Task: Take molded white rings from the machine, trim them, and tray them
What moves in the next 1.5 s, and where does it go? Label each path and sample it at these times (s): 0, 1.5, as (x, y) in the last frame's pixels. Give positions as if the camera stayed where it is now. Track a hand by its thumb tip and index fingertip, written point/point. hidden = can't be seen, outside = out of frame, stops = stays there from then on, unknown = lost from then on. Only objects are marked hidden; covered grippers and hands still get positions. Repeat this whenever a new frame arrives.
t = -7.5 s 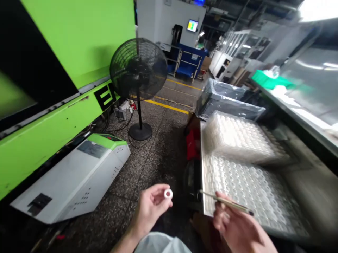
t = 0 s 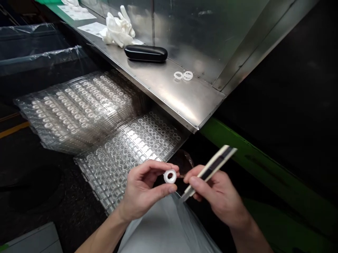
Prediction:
cream and black utility knife: (209, 172) (257, 197)
white molded ring: (170, 176) (178, 176)
left hand: (177, 189)/(173, 170) (179, 181)/(183, 176)
right hand: (190, 177)/(185, 183) (200, 178)/(201, 179)

